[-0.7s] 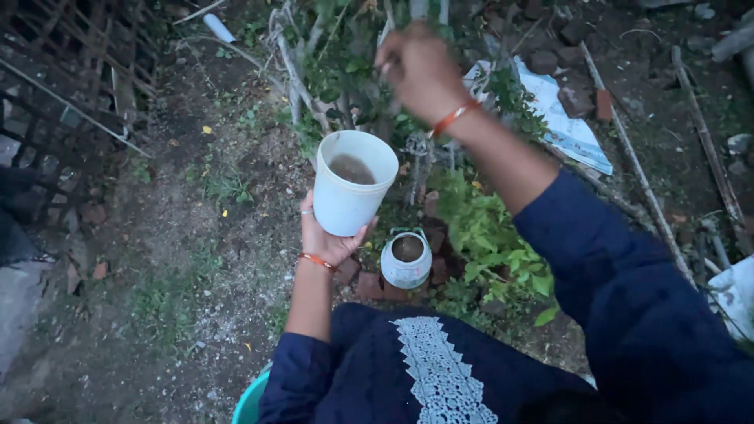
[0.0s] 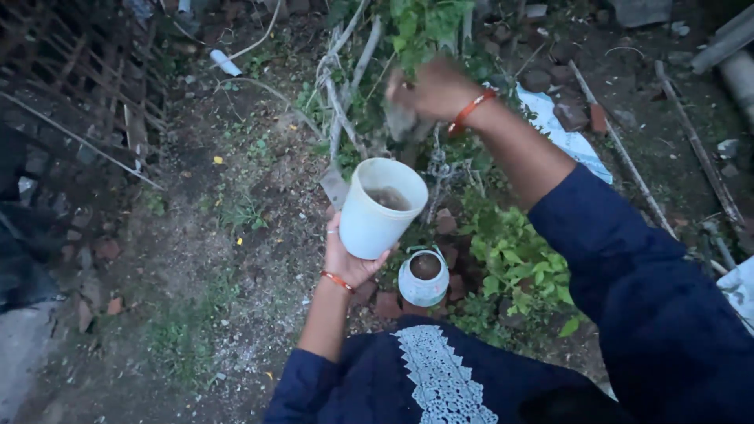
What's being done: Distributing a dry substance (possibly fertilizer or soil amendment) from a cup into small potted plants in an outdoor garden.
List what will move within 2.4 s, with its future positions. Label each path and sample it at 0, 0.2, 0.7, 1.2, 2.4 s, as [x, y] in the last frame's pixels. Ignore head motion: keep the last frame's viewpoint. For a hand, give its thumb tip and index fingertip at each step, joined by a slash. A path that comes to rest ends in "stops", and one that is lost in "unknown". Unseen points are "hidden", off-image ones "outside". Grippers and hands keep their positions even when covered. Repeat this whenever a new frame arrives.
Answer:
white plastic cup: [381, 208] [368, 210] [389, 221] [383, 236] [387, 226]
left hand: [339, 210]/[381, 209] [327, 210]/[367, 209] [349, 223]/[390, 220] [341, 246]/[373, 238] [348, 236]/[382, 228]
right hand: [394, 98]/[392, 100] [375, 120]/[369, 125] [389, 213]/[402, 210] [394, 201]/[384, 203] [385, 229]/[386, 233]

